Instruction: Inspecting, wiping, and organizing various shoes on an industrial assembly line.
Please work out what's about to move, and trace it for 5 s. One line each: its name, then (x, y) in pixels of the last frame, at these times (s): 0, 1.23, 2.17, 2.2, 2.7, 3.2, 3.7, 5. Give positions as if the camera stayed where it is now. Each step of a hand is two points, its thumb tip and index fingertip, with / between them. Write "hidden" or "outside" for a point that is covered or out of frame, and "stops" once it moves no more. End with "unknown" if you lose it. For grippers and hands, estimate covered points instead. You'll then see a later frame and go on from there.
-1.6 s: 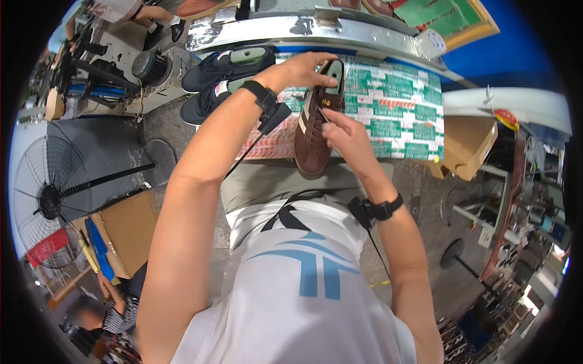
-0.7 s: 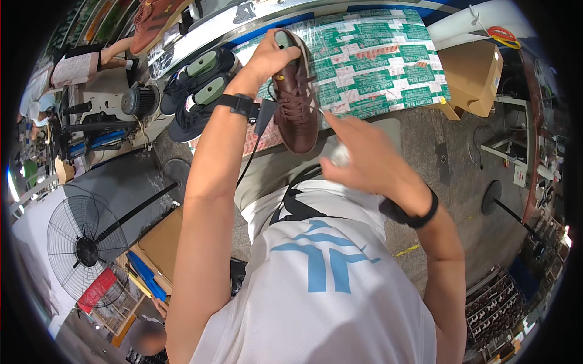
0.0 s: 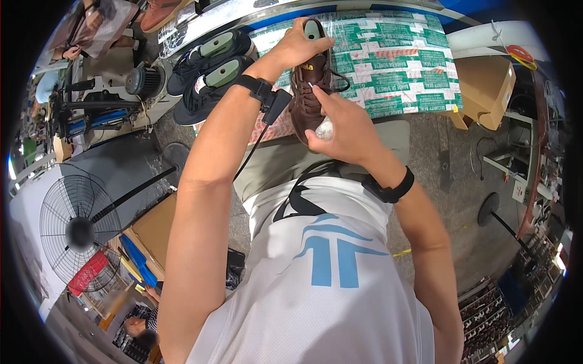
brown sneaker with cream stripes: (311, 84) (313, 77) (314, 89) (314, 88) (290, 82) (185, 10) (177, 10) hidden
lace hook tool with white wrapped handle: (324, 126) (305, 129) (329, 154) (331, 154) (333, 120) (334, 92) (358, 80) (356, 82)
left hand: (336, 44)/(302, 20) (330, 42)/(307, 23) (331, 45)/(310, 27) (332, 45)/(310, 27) (269, 49)/(278, 58) (190, 30)/(177, 5) (169, 21)/(166, 5) outside
right hand: (310, 134)/(315, 89) (291, 143)/(300, 99) (318, 160)/(332, 112) (320, 160)/(333, 112) (305, 107)/(310, 89) (321, 94)/(330, 67) (351, 79)/(359, 62) (349, 83)/(356, 68)

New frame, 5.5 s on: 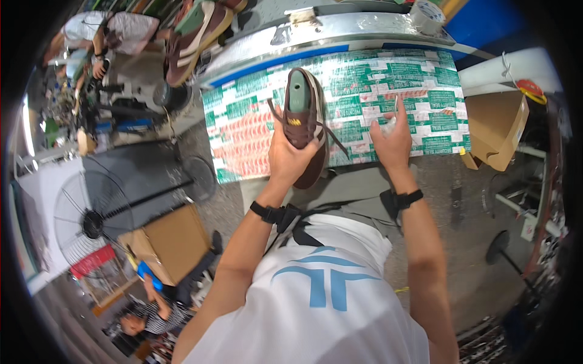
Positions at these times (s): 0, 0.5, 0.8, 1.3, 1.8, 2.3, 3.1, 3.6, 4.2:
lace hook tool with white wrapped handle: (387, 128) (308, 165) (314, 166) (308, 177) (313, 171) (355, 220) (294, 166) (335, 199) (321, 208)
left hand: (317, 140)/(276, 107) (237, 121)/(240, 117) (312, 93)/(299, 67) (315, 93)/(303, 67) (311, 91)/(299, 67) (313, 85)/(301, 69) (317, 86)/(297, 67) (317, 87)/(301, 68) (320, 85)/(301, 69)
right hand: (369, 126)/(390, 101) (299, 169)/(299, 124) (301, 175)/(307, 131) (284, 183)/(298, 146) (295, 178)/(317, 135) (335, 227)/(341, 180) (280, 177)/(284, 137) (323, 201)/(332, 157) (314, 213)/(321, 169)

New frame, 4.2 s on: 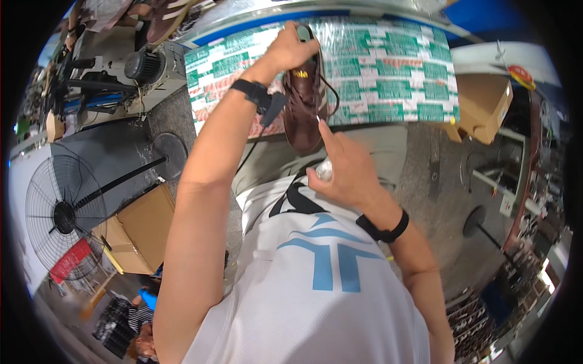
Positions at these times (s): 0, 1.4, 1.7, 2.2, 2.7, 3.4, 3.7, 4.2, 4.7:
brown sneaker with cream stripes: (303, 91) outside (171, 7) (171, 7) (171, 7) (171, 7) (171, 7) (171, 7) hidden
brown sneaker with cream stripes: hidden outside outside outside (285, 17) (308, 88) (305, 85) (308, 89) (308, 84)
lace hook tool with white wrapped handle: (323, 167) (361, 97) (361, 95) (359, 97) (360, 91) (354, 120) (319, 119) stops
left hand: (318, 44)/(295, 30) (188, 21)/outside outside outside (295, 38)/(249, 9) (300, 76)/(289, 60) (290, 71)/(288, 73) (275, 36)/(280, 30) (318, 49)/(308, 20)
right hand: (314, 174)/(323, 126) (352, 94)/(363, 73) (352, 89)/(361, 75) (352, 94)/(360, 81) (353, 89)/(361, 77) (338, 122)/(352, 88) (304, 127)/(311, 74) (370, 50)/(387, 43) (308, 123)/(309, 76)

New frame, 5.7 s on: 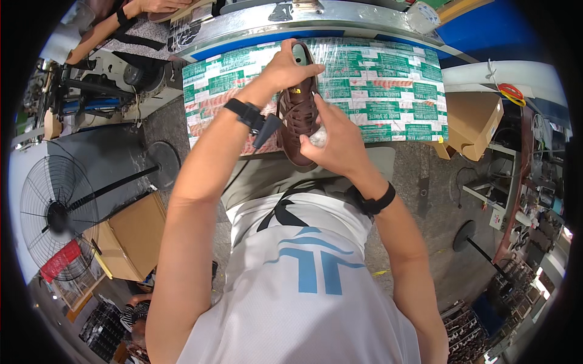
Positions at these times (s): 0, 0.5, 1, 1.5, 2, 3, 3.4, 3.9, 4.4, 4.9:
brown sneaker with cream stripes: (299, 107) (303, 108) (305, 111) (303, 99) (303, 111) (289, 110) (268, 107) (200, 0) (192, 5) (192, 5)
lace hook tool with white wrapped handle: (319, 136) (326, 142) (356, 191) (309, 143) (334, 159) hidden hidden (350, 114) (342, 120) (342, 126)
left hand: (321, 68)/(299, 44) (314, 70)/(295, 49) (316, 72)/(294, 47) (312, 70)/(294, 46) (315, 72)/(295, 49) (272, 65)/(266, 65) (260, 93)/(259, 91) (190, 14)/outside outside outside
right hand: (306, 139)/(321, 99) (314, 146)/(325, 100) (341, 198)/(344, 148) (291, 155)/(297, 114) (324, 164)/(324, 115) (310, 131)/(312, 114) (288, 140)/(290, 113) (341, 114)/(353, 91) (337, 117)/(345, 103) (336, 123)/(344, 110)

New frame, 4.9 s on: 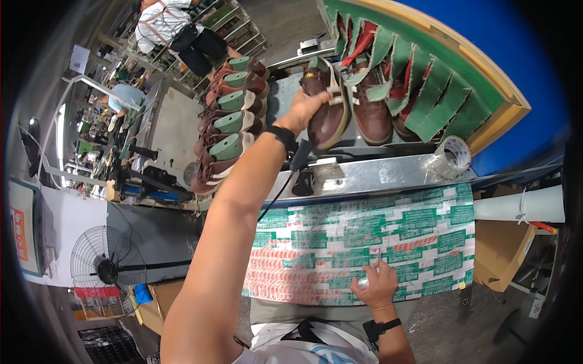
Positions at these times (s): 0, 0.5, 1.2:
brown sneaker with cream stripes: (323, 105) (293, 236) (311, 275)
left hand: (332, 94)/(327, 90) (295, 243)/(262, 202) (304, 271)/(295, 267)
right hand: (358, 279)/(366, 267) (357, 272)/(367, 262) (347, 290)/(361, 270)

